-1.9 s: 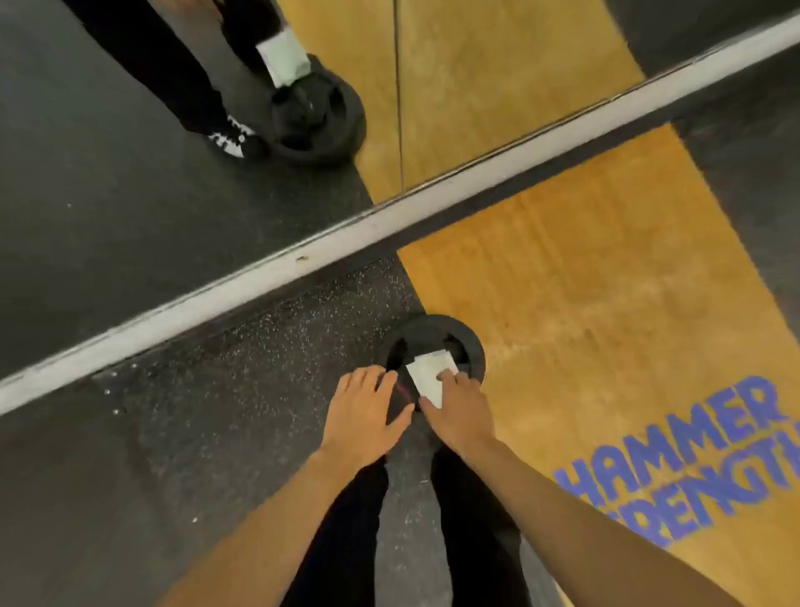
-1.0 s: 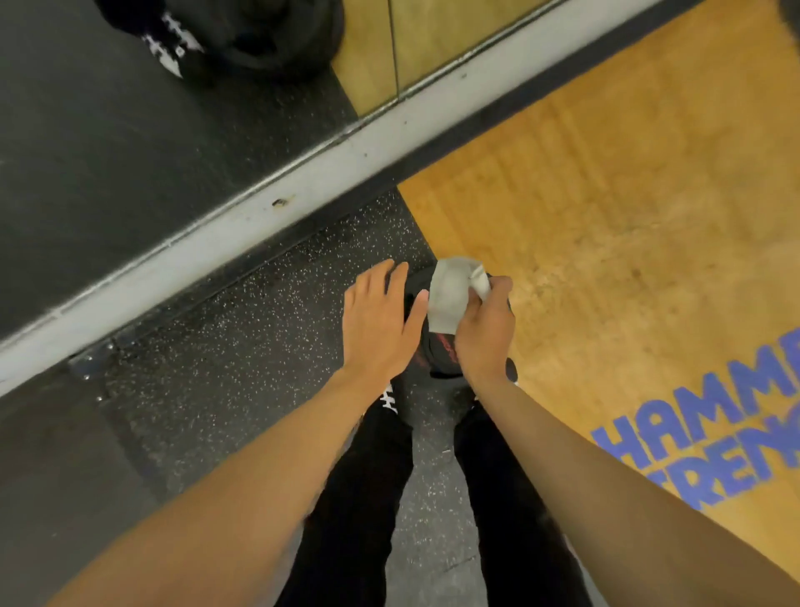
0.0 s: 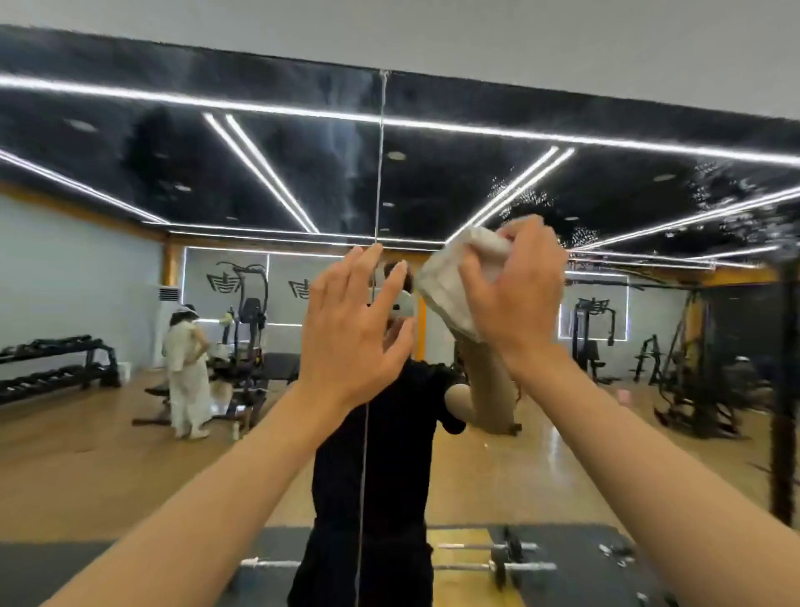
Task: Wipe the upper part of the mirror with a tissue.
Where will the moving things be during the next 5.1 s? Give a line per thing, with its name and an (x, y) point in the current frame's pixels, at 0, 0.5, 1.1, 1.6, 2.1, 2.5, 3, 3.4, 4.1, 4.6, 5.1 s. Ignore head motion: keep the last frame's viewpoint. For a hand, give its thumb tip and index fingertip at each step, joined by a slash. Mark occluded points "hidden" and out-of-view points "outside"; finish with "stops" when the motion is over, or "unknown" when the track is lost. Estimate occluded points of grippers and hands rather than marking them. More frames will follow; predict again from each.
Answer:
folded white tissue: (462, 273) (433, 171) (440, 166) (453, 118) (455, 113) (550, 131) (404, 139) (405, 125) (465, 119) (558, 119) (469, 121)
left hand: (405, 312)/(392, 261) (388, 315)/(384, 250) (387, 317)/(383, 252) (383, 321)/(381, 257) (386, 319)/(381, 257) (382, 322)/(379, 257) (381, 316)/(373, 249) (382, 317)/(380, 251) stops
right hand: (470, 242)/(497, 245) (431, 138)/(453, 127) (411, 174)/(427, 118) (427, 125)/(438, 66) (416, 93)/(448, 44) (526, 130)/(546, 77) (370, 154)/(385, 94) (374, 133)/(383, 79) (435, 113)/(456, 61) (528, 117)/(558, 71) (445, 137)/(445, 84)

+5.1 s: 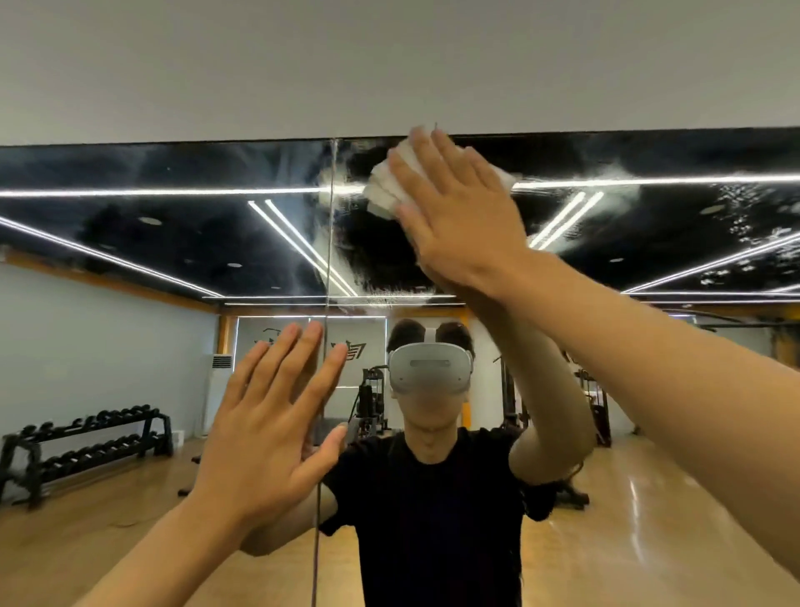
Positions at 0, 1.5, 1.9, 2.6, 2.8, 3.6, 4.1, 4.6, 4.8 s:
folded white tissue: (432, 179) (350, 186) (367, 165) (359, 178) (471, 171) (377, 230) (677, 230) (354, 235) (417, 242)
right hand: (402, 199)/(400, 145) (308, 203)/(312, 152) (326, 178)/(327, 124) (324, 203)/(320, 151) (436, 192)/(431, 138) (343, 266)/(332, 209) (630, 259)/(624, 202) (315, 267)/(312, 215) (386, 274)/(371, 222)

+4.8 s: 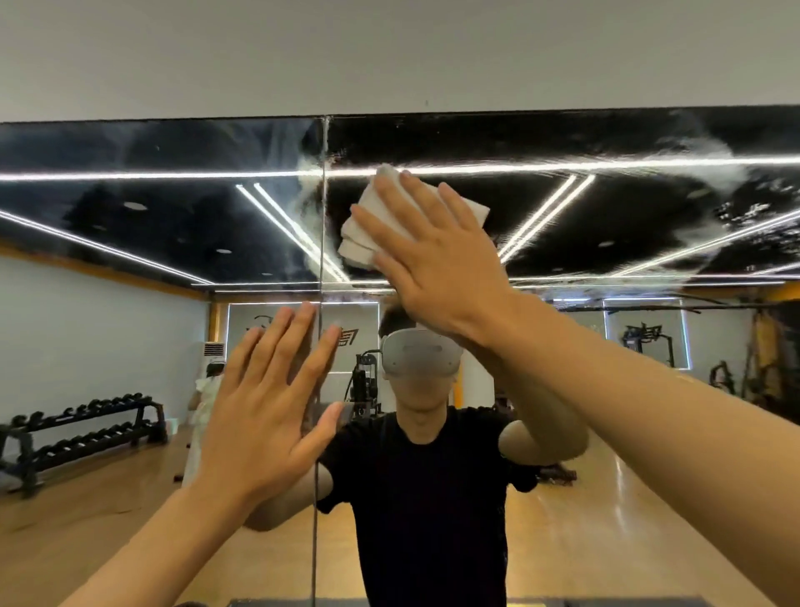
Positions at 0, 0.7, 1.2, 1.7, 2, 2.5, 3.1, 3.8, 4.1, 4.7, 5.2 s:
folded white tissue: (409, 220) (572, 208) outside (632, 156) (470, 202) outside (495, 180) outside (499, 217) (799, 153) (428, 160)
left hand: (338, 395)/(327, 318) (547, 422)/(539, 341) (544, 415)/(541, 338) (549, 417)/(538, 343) (546, 419)/(535, 343) (556, 415)/(549, 339) (550, 417)/(538, 342) stops
right hand: (379, 252)/(364, 201) (545, 235)/(532, 182) (794, 214)/(787, 163) (592, 155)/(602, 104) (453, 235)/(426, 186) outside (460, 209)/(451, 153) (774, 237)/(777, 183) (470, 253)/(457, 199) (755, 158)/(756, 112) (393, 187)/(374, 139)

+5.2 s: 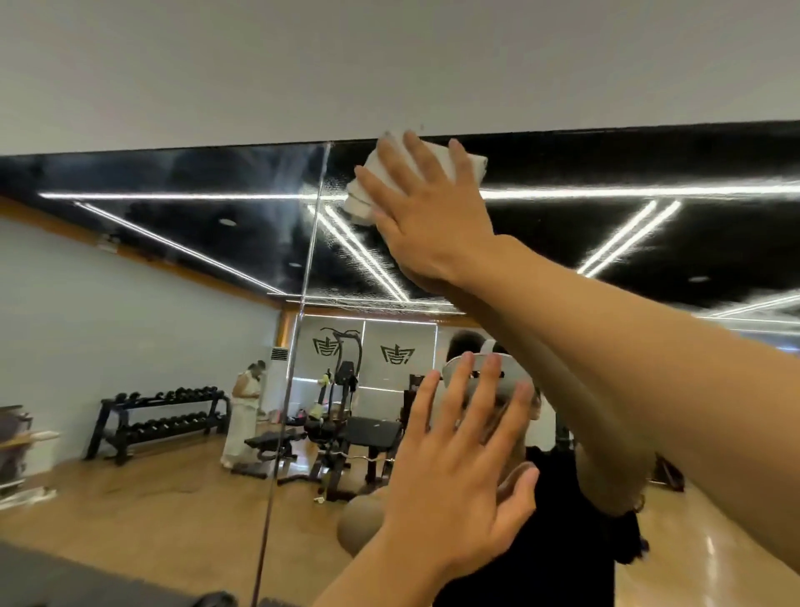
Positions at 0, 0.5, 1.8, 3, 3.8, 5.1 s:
folded white tissue: (412, 180) (598, 210) outside outside outside (771, 187)
left hand: (520, 460)/(515, 374) (505, 459)/(502, 375) outside/(790, 358) outside/(796, 362) outside outside/(794, 363)
right hand: (373, 206)/(363, 161) (570, 248)/(544, 197) outside outside outside (740, 226)/(699, 171)

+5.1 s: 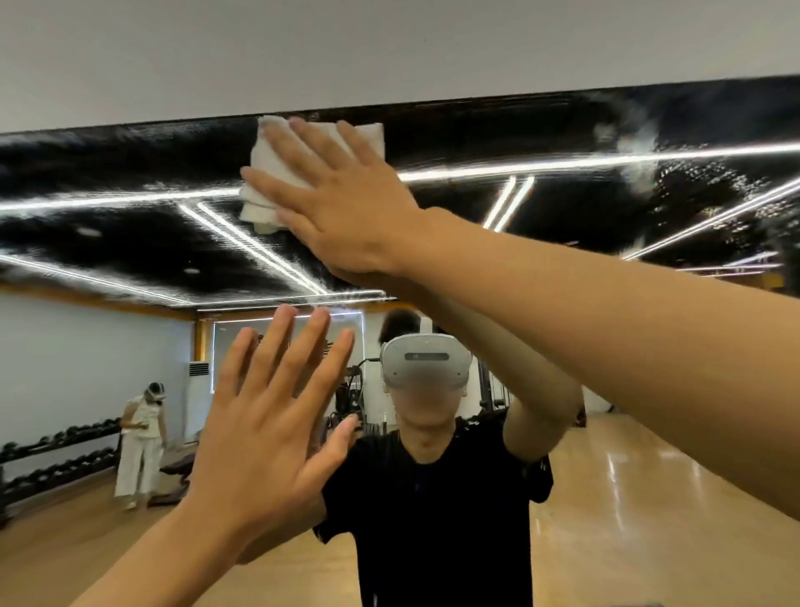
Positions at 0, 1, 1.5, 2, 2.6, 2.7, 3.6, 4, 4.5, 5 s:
folded white tissue: (310, 171) (555, 184) (668, 189) (516, 159) (480, 148) (453, 166) (676, 115) (701, 191) (587, 171) (673, 190)
left hand: (346, 415)/(341, 329) (349, 413)/(340, 330) (509, 385)/(498, 296) (513, 379)/(508, 293) (511, 379)/(507, 293) (507, 382)/(504, 295) stops
right hand: (277, 210)/(246, 160) (530, 222)/(503, 168) (639, 232)/(605, 177) (487, 200)/(463, 145) (450, 183)/(431, 126) (435, 210)/(395, 163) (651, 148)/(617, 103) (660, 233)/(641, 173) (555, 210)/(533, 151) (646, 223)/(632, 153)

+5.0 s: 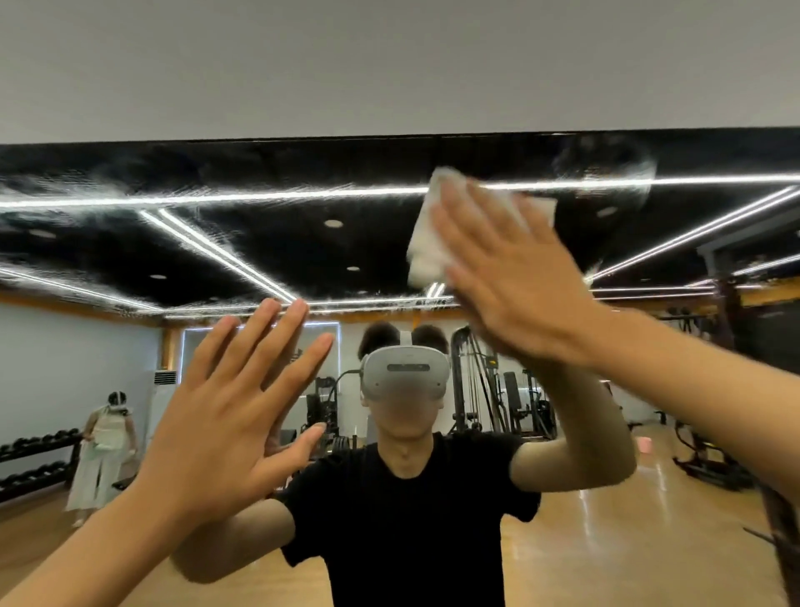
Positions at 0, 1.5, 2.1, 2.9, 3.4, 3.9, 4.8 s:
folded white tissue: (475, 233) (374, 230) (362, 221) (693, 236) (714, 269) (674, 282) (732, 163)
left hand: (319, 420)/(321, 330) (317, 422)/(320, 330) (319, 417)/(322, 328) (338, 418)/(313, 341) (594, 409)/(594, 321) (586, 410)/(583, 325) (580, 414)/(579, 328)
right hand: (451, 263)/(441, 196) (351, 261)/(335, 197) (334, 252)/(329, 192) (674, 256)/(670, 203) (691, 303)/(667, 242) (657, 323)/(627, 258) (710, 192)/(674, 140)

